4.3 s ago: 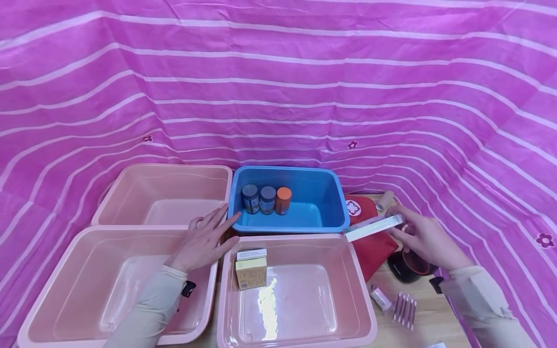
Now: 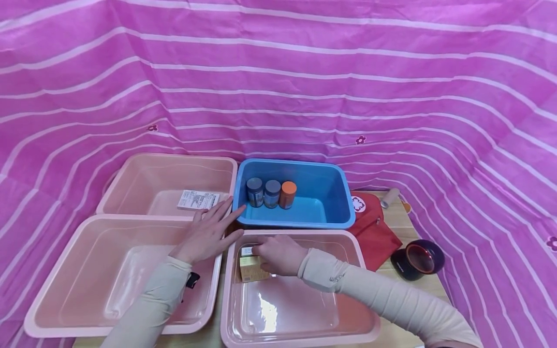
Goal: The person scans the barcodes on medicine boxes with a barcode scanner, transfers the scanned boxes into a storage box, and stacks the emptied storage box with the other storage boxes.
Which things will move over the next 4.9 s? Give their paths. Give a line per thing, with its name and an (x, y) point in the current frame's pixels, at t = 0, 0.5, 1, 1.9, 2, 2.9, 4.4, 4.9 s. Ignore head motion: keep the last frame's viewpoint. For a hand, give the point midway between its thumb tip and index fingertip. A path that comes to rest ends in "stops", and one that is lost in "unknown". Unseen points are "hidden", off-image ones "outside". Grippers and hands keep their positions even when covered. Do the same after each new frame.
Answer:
yellow medicine box: (253, 269) (254, 269) (253, 269) (291, 253) (308, 247) (398, 244) (362, 209) (283, 177)
right hand: (252, 265) (253, 268) (255, 269) (293, 252) (307, 245) (417, 236) (373, 204) (288, 168)

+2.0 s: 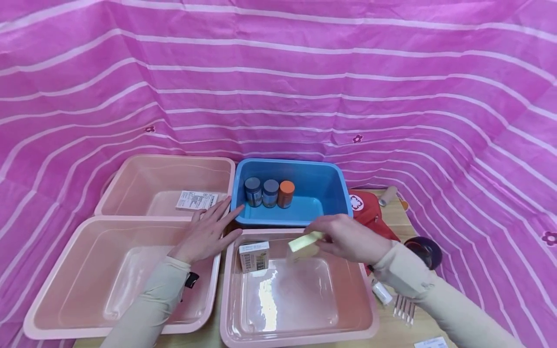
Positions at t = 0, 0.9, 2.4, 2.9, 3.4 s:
yellow medicine box: (305, 246) (395, 241) (358, 207) (280, 177) (225, 172)
right hand: (305, 244) (413, 233) (370, 202) (285, 168) (220, 159)

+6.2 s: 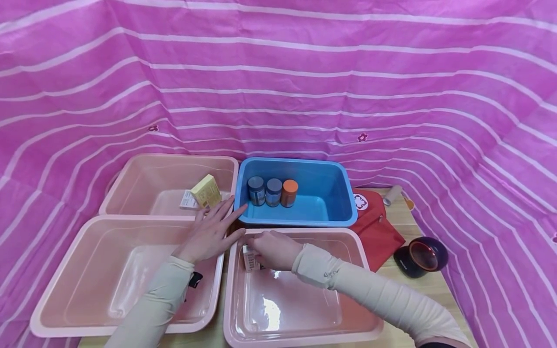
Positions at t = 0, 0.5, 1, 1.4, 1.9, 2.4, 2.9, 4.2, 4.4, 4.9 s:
white and pink printed medicine box: (253, 258) (257, 262) (268, 252) (286, 245) (364, 229) (413, 261) (408, 273) (400, 272) (397, 266) (392, 239)
right hand: (244, 254) (255, 261) (267, 251) (292, 247) (377, 229) (420, 242) (417, 254) (410, 251) (409, 246) (402, 221)

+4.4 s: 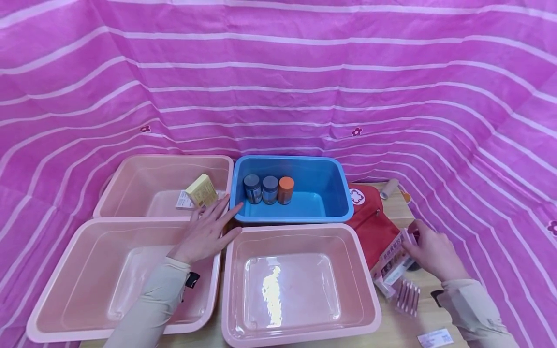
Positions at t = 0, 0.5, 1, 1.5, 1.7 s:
white and pink printed medicine box: (394, 259) (388, 232) (342, 202) (274, 178) (250, 172)
right hand: (405, 239) (398, 214) (346, 185) (270, 160) (241, 151)

